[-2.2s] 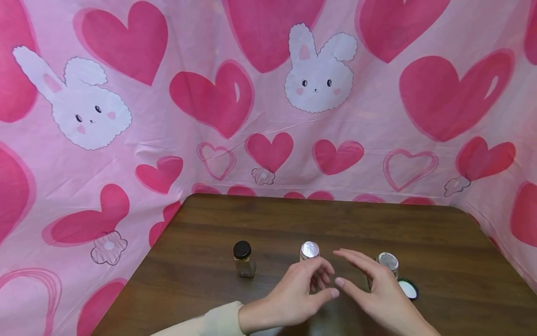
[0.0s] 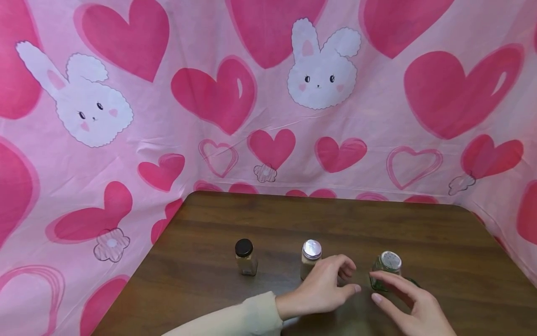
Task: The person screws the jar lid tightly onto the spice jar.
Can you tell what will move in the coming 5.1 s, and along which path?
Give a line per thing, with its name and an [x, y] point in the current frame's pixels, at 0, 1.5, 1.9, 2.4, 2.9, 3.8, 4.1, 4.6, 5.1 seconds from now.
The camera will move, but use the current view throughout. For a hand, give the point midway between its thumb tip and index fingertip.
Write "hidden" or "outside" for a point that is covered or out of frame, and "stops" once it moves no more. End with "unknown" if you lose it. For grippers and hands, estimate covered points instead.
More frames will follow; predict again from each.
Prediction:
left hand: [360, 283] [373, 277] [375, 277] [378, 277] [383, 275] stops
right hand: [374, 286] [416, 287] [422, 288] [424, 288] [419, 288] [414, 287] [414, 287] [412, 291] [410, 290]

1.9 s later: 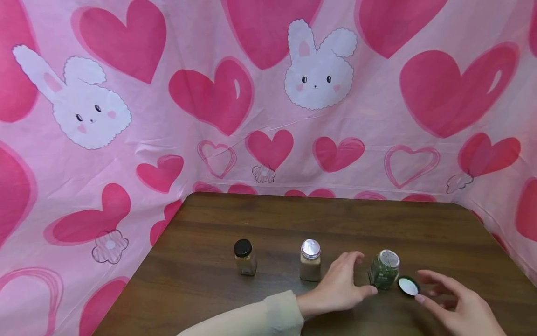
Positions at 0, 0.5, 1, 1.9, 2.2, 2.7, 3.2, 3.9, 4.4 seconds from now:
left hand: [374, 276] [377, 276] [381, 274] [385, 273] [386, 273] [384, 276] stops
right hand: [420, 287] [422, 286] [418, 286] [413, 286] [413, 286] [411, 290] stops

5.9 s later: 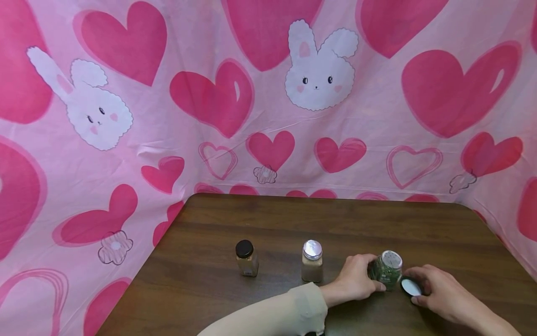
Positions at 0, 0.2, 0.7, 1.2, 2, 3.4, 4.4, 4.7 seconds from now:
black jar lid with white liner: [410, 287] [411, 286] [411, 281] [414, 276] [416, 272] [414, 268] stops
right hand: [410, 290] [410, 289] [411, 285] [414, 280] [416, 276] stops

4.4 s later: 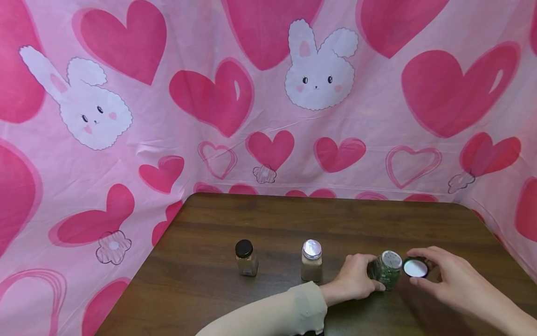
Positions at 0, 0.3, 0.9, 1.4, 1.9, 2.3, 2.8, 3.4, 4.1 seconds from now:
black jar lid with white liner: [415, 268] [415, 267] [413, 263] [409, 260] [401, 258] [399, 258] [397, 258] [394, 258] [392, 259]
right hand: [414, 273] [414, 273] [411, 269] [406, 266] [400, 266] [397, 265] [394, 265] [391, 263] [388, 265]

